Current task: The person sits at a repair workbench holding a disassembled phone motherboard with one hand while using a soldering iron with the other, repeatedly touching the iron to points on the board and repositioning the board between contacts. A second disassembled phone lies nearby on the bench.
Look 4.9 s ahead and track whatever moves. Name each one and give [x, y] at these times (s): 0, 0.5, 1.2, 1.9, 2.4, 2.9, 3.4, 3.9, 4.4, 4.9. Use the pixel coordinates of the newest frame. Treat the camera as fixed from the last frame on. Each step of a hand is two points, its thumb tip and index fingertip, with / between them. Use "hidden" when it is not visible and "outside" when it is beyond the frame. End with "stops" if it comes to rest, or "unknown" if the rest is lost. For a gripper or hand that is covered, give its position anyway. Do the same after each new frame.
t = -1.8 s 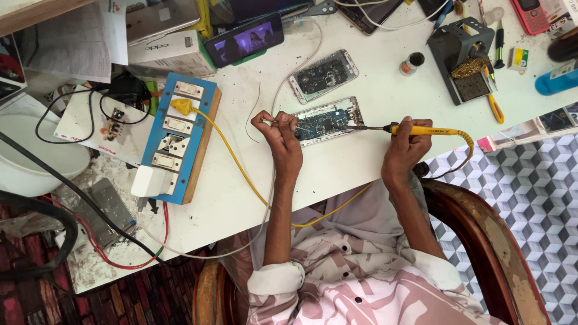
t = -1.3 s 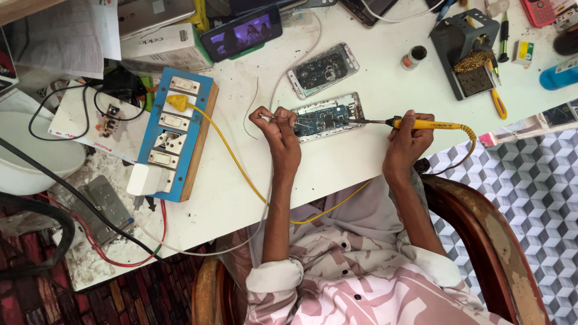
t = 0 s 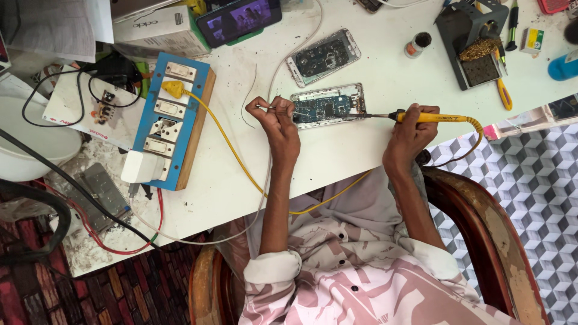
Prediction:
left hand: [281, 101]/[273, 105] [282, 101]/[273, 104] [280, 101]/[272, 106] [282, 104]/[273, 108] [277, 103]/[271, 109] [285, 106]/[278, 110] [287, 97]/[282, 102] [282, 93]/[279, 96] stops
right hand: [417, 104]/[412, 114] [418, 102]/[412, 112] [412, 102]/[405, 111] [415, 106]/[409, 116] [411, 103]/[405, 113] [412, 102]/[405, 113] [409, 101]/[402, 111] [407, 98]/[400, 109] stops

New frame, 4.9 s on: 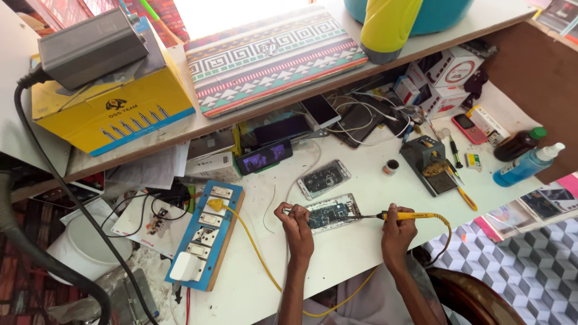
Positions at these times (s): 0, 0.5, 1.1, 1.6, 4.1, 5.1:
thin metal tweezers: [299, 214] [301, 219] [303, 217] [302, 218] hidden [335, 237]
left hand: [299, 206]/[295, 206] [298, 209]/[295, 211] [298, 207]/[295, 209] [300, 210]/[295, 213] [478, 291]/[456, 283] [328, 225]/[332, 222]

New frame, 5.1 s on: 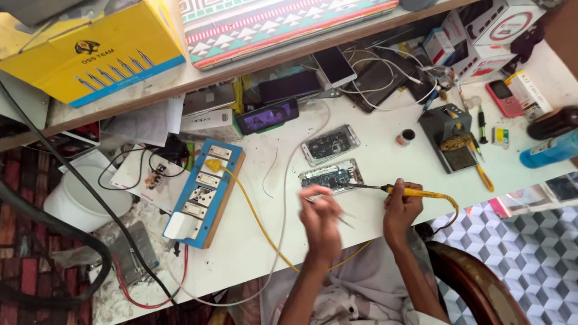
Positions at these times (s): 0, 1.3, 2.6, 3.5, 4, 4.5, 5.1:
thin metal tweezers: [331, 212] [310, 181] [307, 185] [303, 183] [303, 184] [306, 187] [309, 190]
left hand: [324, 200]/[329, 196] [302, 163]/[308, 166] [299, 174]/[302, 171] [293, 174]/[296, 175] [293, 175]/[297, 174] [296, 177]/[300, 176] [293, 172]/[299, 176]

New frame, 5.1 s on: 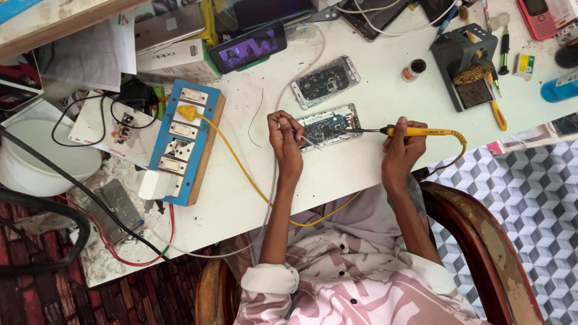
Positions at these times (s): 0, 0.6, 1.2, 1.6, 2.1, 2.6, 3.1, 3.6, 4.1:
yellow soldering iron: [413, 132] [413, 133] [413, 134] [413, 139] [411, 139] [401, 143] [395, 153] [391, 159] [412, 139]
thin metal tweezers: [302, 136] [301, 130] [289, 129] [291, 129] [290, 128] [290, 126] [292, 128] [293, 131] [294, 133]
right hand: [404, 118]/[399, 127] [403, 120]/[401, 130] [403, 123]/[401, 132] [407, 127]/[407, 134] [398, 128]/[402, 132] [386, 134]/[395, 135] [381, 143]/[392, 142] [376, 147]/[387, 146] [401, 128]/[404, 133]

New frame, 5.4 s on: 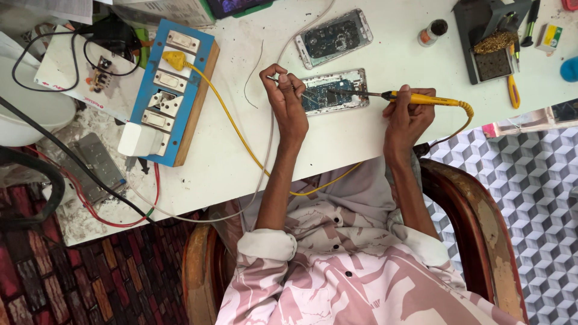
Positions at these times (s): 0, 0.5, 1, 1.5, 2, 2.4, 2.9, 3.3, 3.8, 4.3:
yellow soldering iron: [416, 98] [413, 94] [422, 101] [415, 102] [416, 115] [410, 124] [411, 128] [420, 114] [420, 105] [422, 105]
right hand: [406, 86]/[405, 96] [404, 80]/[403, 91] [415, 86]/[412, 96] [407, 90]/[407, 98] [406, 101]/[410, 108] [400, 110]/[406, 114] [403, 113]/[408, 118] [412, 100]/[411, 106] [416, 90]/[410, 102] [416, 90]/[413, 104]

